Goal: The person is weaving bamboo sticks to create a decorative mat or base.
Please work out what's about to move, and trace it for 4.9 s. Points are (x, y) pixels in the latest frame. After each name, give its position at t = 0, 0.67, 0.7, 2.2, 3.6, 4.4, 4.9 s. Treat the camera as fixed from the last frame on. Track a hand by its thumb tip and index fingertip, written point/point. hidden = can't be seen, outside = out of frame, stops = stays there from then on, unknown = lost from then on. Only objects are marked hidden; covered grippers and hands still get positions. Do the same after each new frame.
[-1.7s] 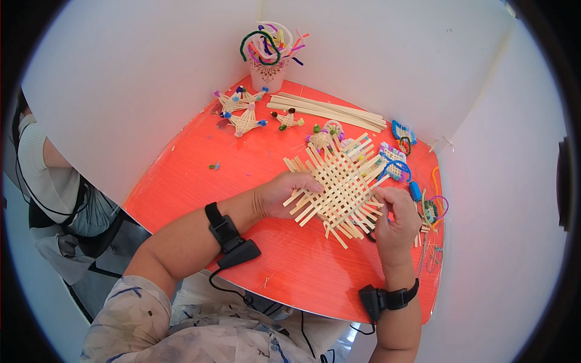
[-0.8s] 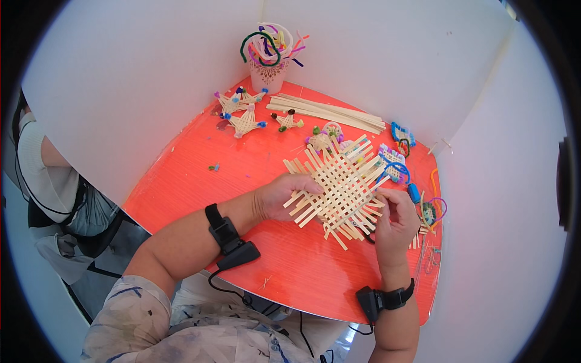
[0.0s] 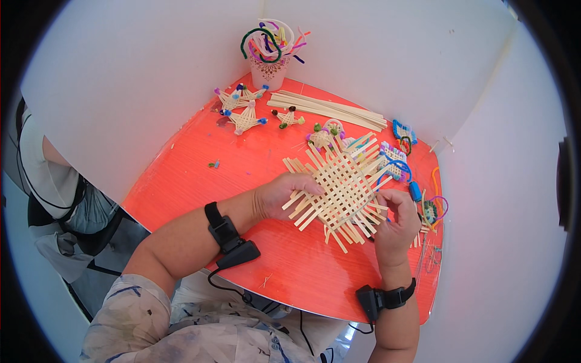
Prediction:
left hand: (318, 190)/(340, 190) (315, 188)/(339, 189) (314, 188)/(338, 189) (322, 194)/(341, 198) (318, 191)/(340, 198) (322, 194)/(338, 197) (333, 200)/(345, 188)
right hand: (379, 198)/(383, 195) (380, 202)/(385, 197) (380, 203)/(384, 197) (387, 197)/(390, 195) (387, 204)/(390, 201) (391, 194)/(390, 192) (382, 192)/(387, 182)

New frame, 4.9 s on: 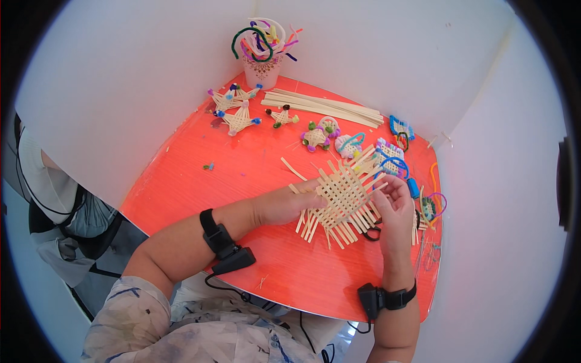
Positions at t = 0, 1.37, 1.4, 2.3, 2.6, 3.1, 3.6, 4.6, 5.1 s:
left hand: (327, 200)/(340, 187) (327, 201)/(345, 190) (327, 202)/(345, 190) (330, 202)/(345, 187) (331, 202)/(345, 186) (328, 208)/(350, 190) (331, 205)/(348, 190) (338, 211)/(352, 187) (341, 212)/(352, 189)
right hand: (378, 190)/(383, 180) (369, 204)/(375, 201) (369, 204)/(375, 201) (371, 203)/(377, 199) (372, 204)/(378, 201) (371, 206)/(377, 205) (370, 205)/(377, 205) (372, 202)/(376, 206) (371, 200)/(378, 205)

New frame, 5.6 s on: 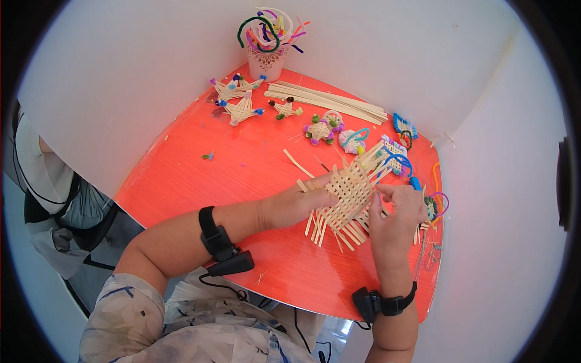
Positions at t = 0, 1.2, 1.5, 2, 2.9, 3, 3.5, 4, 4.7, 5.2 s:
right hand: (376, 198)/(380, 192) (374, 200)/(380, 201) (373, 201)/(379, 199) (378, 197)/(394, 182) (376, 196)/(383, 195) stops

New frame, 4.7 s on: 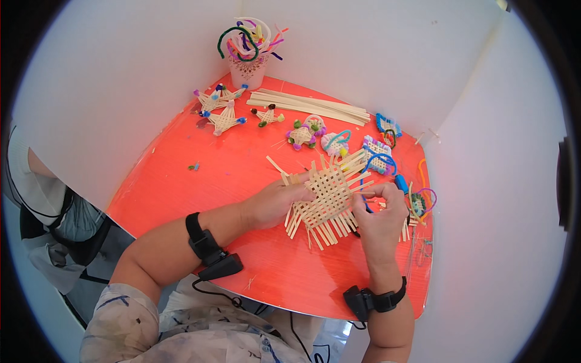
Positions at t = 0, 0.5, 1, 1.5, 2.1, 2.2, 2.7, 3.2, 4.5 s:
right hand: (356, 199)/(368, 197) (357, 199)/(365, 196) (356, 200)/(365, 198) (353, 202)/(361, 205) (359, 194)/(377, 179) (357, 196)/(374, 180) (357, 197)/(372, 181) (356, 199)/(369, 190) (356, 199)/(365, 199)

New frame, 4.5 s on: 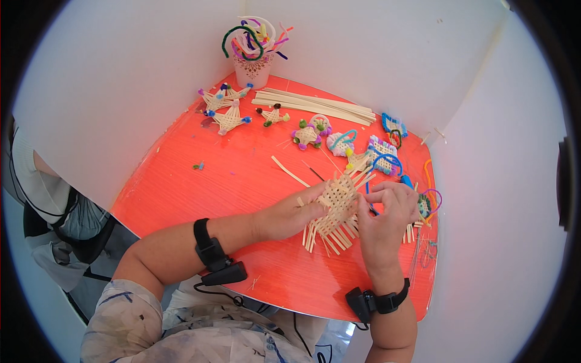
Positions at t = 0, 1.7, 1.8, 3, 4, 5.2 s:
right hand: (362, 200)/(371, 200) (368, 200)/(381, 181) (367, 200)/(380, 181) (363, 199)/(369, 197) (365, 196)/(375, 192) (360, 202)/(367, 204)

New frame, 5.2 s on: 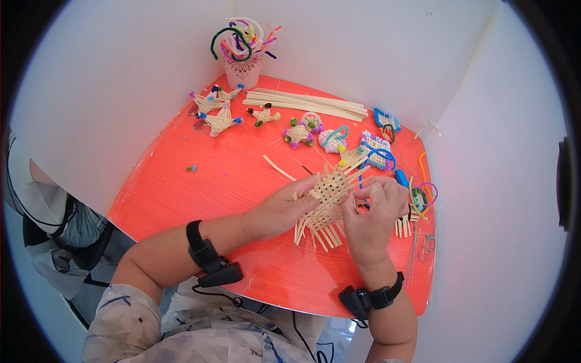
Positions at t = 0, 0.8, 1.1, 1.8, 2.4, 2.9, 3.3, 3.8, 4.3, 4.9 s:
left hand: (323, 200)/(335, 179) (319, 203)/(338, 180) (320, 204)/(338, 180) (321, 203)/(339, 181) (326, 207)/(340, 183) (328, 212)/(339, 181) (325, 204)/(339, 182) stops
right hand: (353, 197)/(360, 199) (360, 194)/(375, 185) (359, 194)/(373, 186) (355, 194)/(365, 191) (357, 195)/(366, 193) (356, 196)/(365, 196) (362, 191)/(375, 181) (357, 193)/(364, 190) stops

